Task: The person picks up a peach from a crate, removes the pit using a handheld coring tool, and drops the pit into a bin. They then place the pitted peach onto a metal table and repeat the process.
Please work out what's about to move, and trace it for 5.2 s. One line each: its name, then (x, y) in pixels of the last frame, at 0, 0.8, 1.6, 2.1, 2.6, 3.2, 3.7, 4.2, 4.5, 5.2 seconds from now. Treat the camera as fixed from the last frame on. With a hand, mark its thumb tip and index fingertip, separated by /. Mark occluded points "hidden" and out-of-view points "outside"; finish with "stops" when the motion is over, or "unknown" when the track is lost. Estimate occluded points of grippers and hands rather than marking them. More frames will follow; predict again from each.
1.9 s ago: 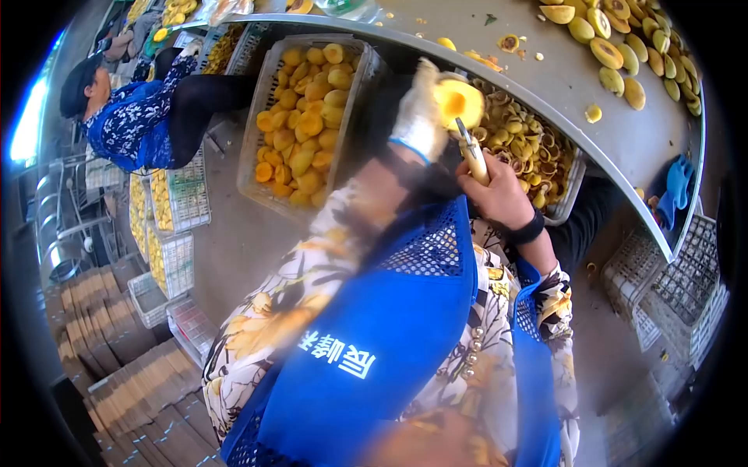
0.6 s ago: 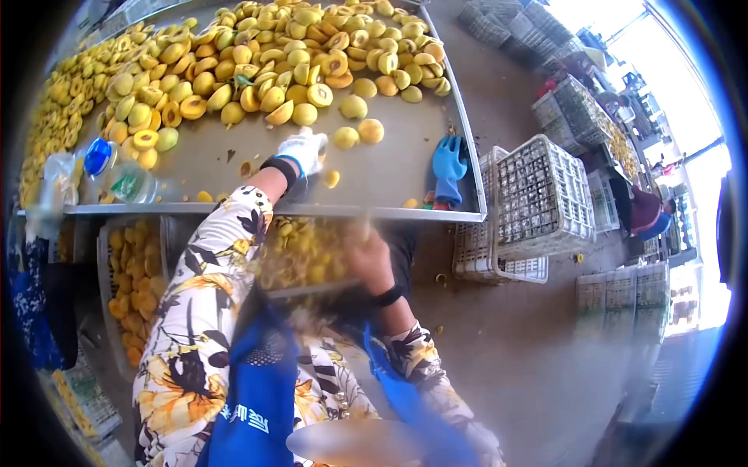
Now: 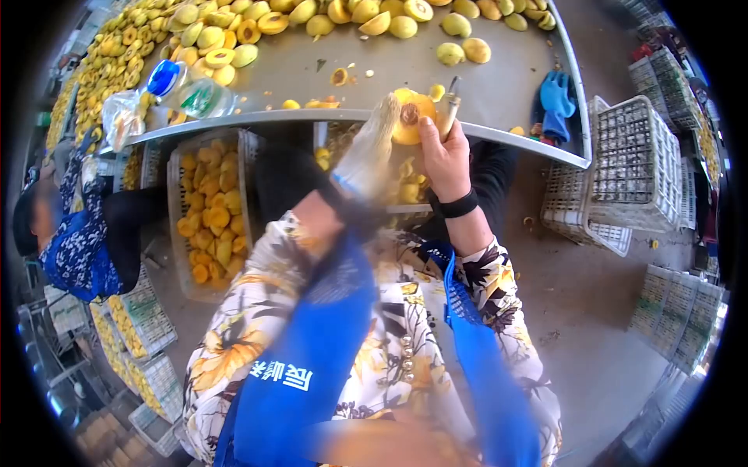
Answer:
wooden-handled coring tool: (449, 112) (395, 162) (375, 162) (370, 151) (385, 162) (439, 84) (400, 128) (385, 154) (375, 154) (378, 163)
yellow peach half: (410, 116) (387, 136) (385, 139) (228, 157) hidden hidden hidden hidden hidden hidden
yellow peach half: hidden hidden hidden hidden hidden (399, 82) (380, 105) (381, 126) (378, 122) (234, 145)
left hand: (408, 128)/(407, 102) (389, 127)/(394, 112) (371, 111)/(378, 115) (213, 145)/(236, 145) (368, 28)/(353, 16) (395, 101)/(393, 68) (361, 86)/(377, 82) (375, 94)/(390, 99) (360, 100)/(365, 96) (220, 124)/(235, 130)
right hand: (428, 122)/(427, 115) (388, 176)/(402, 171) (365, 192)/(363, 186) (354, 180)/(348, 181) (378, 177)/(388, 170) (421, 88)/(413, 90) (392, 146)/(407, 140) (380, 172)/(393, 161) (366, 166)/(378, 161) (374, 181)/(376, 177)

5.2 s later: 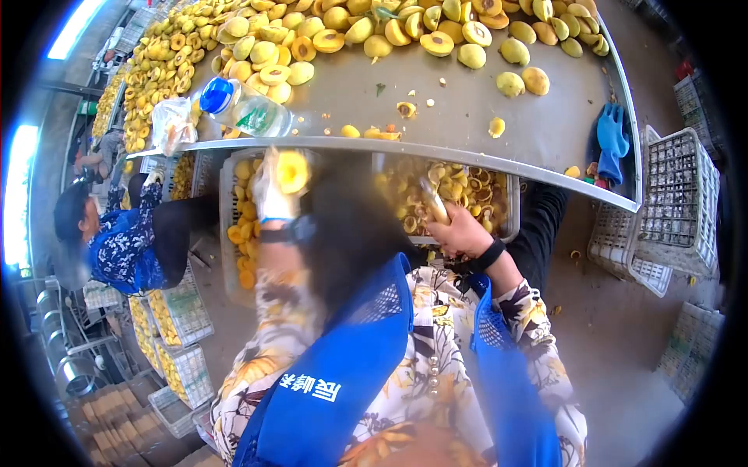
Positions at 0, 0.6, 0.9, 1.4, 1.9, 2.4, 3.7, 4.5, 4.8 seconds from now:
wooden-handled coring tool: (436, 203) (477, 212) (511, 140) (457, 158) (450, 182) (437, 191) (446, 165) (433, 195) (425, 202)
yellow peach half: (437, 44) (449, 44) (463, 97) (430, 148) (448, 163) (441, 162) (422, 176) hidden hidden
left hand: (276, 150)/(291, 156) (459, 54)/(450, 39) (464, 110)/(471, 71) (413, 138)/(419, 132) (429, 144)/(440, 136) (437, 140)/(444, 140) (405, 155)/(421, 154) (267, 210)/(254, 207) (277, 219)/(261, 208)
right hand: (431, 222)/(432, 217) (467, 223)/(480, 219) (493, 152)/(496, 143) (443, 169)/(459, 163) (443, 203)/(456, 197) (426, 208)/(438, 198) (429, 181)/(443, 167) (422, 203)/(436, 200) (413, 208)/(424, 202)

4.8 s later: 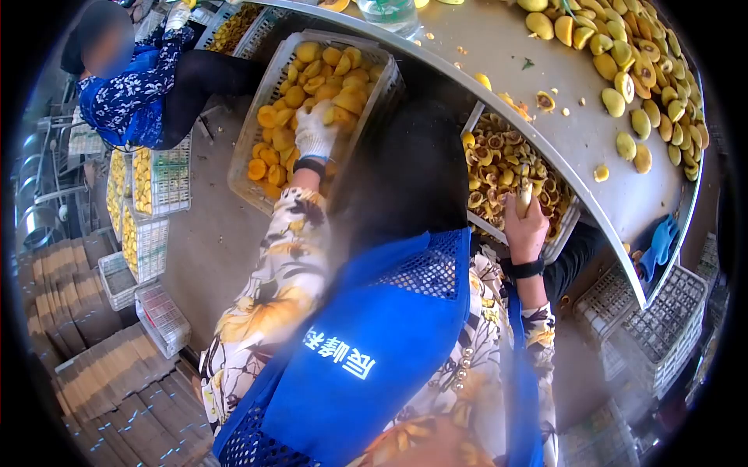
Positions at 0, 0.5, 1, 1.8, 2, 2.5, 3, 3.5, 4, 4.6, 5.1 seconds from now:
wooden-handled coring tool: (524, 198) (510, 177) (512, 189) (603, 245) (617, 229) (596, 212) (599, 207) (588, 210) (610, 214) (598, 207) (603, 205)
bunch of yellow peach halves: hidden hidden outside outside outside outside outside (519, 15) (585, 62) (601, 88) (618, 118)
left hand: (339, 121)/(325, 101) (366, 77)/(366, 76) (370, 72)/(364, 68) outside outside outside outside outside outside (600, 45)/(587, 35) (640, 51)/(623, 23)
right hand: (511, 197)/(521, 197) (496, 179)/(506, 187) (502, 193)/(514, 191) (597, 243)/(608, 235) (606, 225)/(618, 218) (590, 197)/(599, 181) (591, 193)/(604, 178) (584, 195)/(598, 181) (600, 187)/(610, 181) (591, 191)/(604, 179) (598, 197)/(609, 178)

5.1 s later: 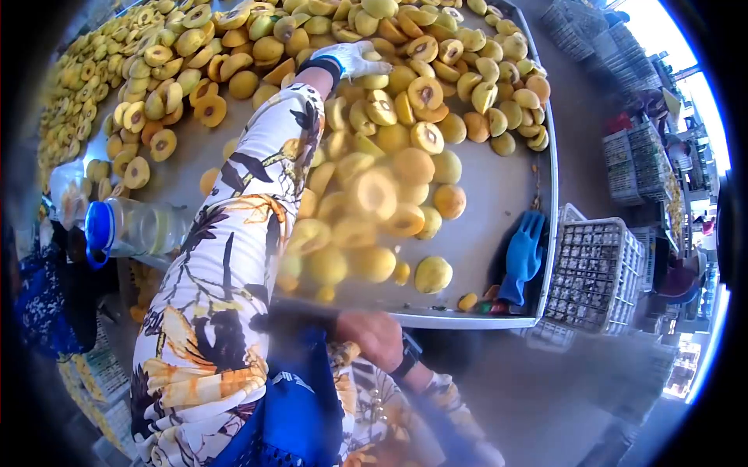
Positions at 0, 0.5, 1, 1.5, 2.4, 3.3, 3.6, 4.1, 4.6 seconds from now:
wooden-handled coring tool: (347, 350) (370, 360) (379, 351) (405, 349) (314, 387) (302, 386) (296, 383) (320, 351) (314, 360)
yellow peach half: hidden hidden hidden (488, 196) (281, 374) (289, 379) (295, 364) (166, 335) hidden
bunch of yellow peach halves: (374, 198) (402, 242) (341, 241) stops
left hand: (391, 73)/(369, 47) (441, 180)/(439, 155) (470, 157)/(457, 128) (493, 223)/(492, 189) (254, 372)/(275, 352) (275, 371)/(280, 360) (283, 354)/(288, 348) (150, 319)/(150, 313) (241, 238)/(230, 204)
right hand: (346, 337)/(343, 321) (363, 341)/(364, 328) (376, 334)/(380, 320) (390, 337)/(401, 333) (310, 396)/(322, 388) (293, 397)/(307, 388) (287, 394)/(290, 389) (307, 362)/(311, 359) (306, 372)/(314, 363)

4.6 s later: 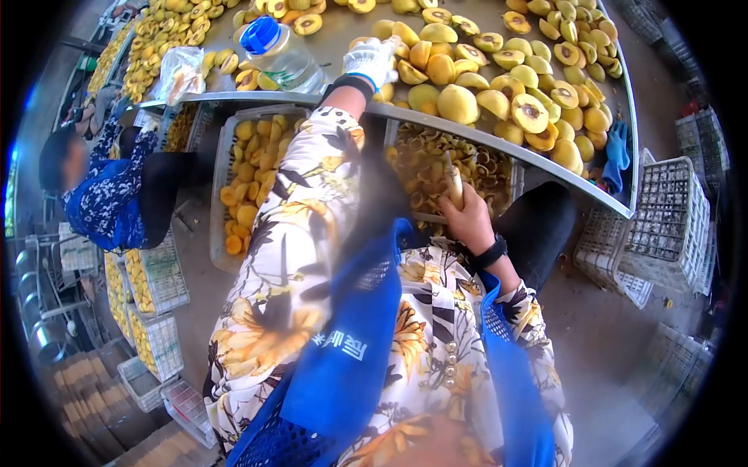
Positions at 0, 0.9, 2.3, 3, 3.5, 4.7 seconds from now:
wooden-handled coring tool: (453, 184) (442, 159) (427, 181) (419, 152) (444, 159) (439, 168)
yellow peach half: (386, 61) (422, 142) (437, 147) (404, 166) hidden hidden
yellow peach half: (377, 90) (377, 90) (377, 90) (377, 90) (377, 90) (419, 145)
left hand: (398, 72)/(391, 46) (421, 117)/(426, 102) (424, 114)/(427, 124) (391, 141)/(400, 136) (355, 94)/(341, 93) (405, 99)/(434, 123)
right hand: (444, 197)/(451, 192) (445, 183)/(454, 177) (419, 204)/(414, 199) (418, 167)/(433, 150) (441, 172)/(456, 163) (437, 192)/(449, 183)

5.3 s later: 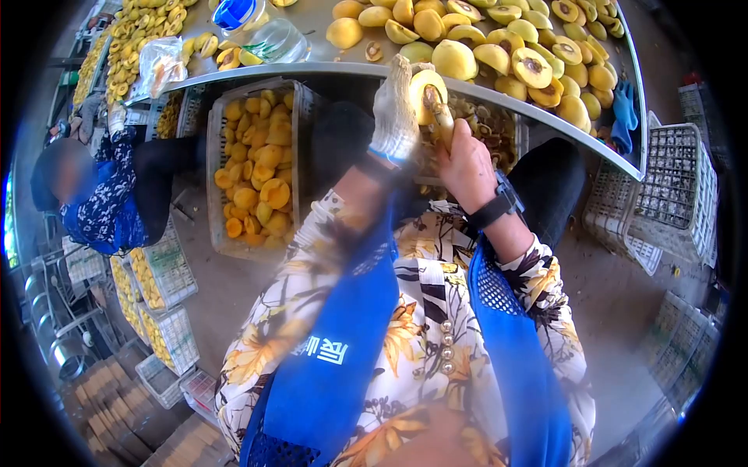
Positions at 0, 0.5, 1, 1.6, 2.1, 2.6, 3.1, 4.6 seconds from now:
wooden-handled coring tool: (443, 121) (438, 128) (425, 136) (427, 151) (459, 100) (457, 88) (446, 120) (438, 136)
yellow peach half: (344, 33) (344, 33) (344, 33) (344, 33) (367, 53) (424, 90) (437, 95) (447, 112)
left hand: (401, 62)/(431, 72) (419, 77)/(425, 67) (412, 72)/(424, 81) (331, 41)/(317, 28) (360, 19)/(376, 46) (402, 74)/(418, 63) (412, 74)/(422, 66) (444, 78)/(443, 84)
right hand: (441, 147)/(453, 138) (431, 148)/(441, 143) (414, 168)/(413, 162) (423, 169)/(437, 166) (441, 121)/(458, 102) (439, 96)/(445, 97) (441, 136)/(457, 134) (422, 163)/(423, 161)

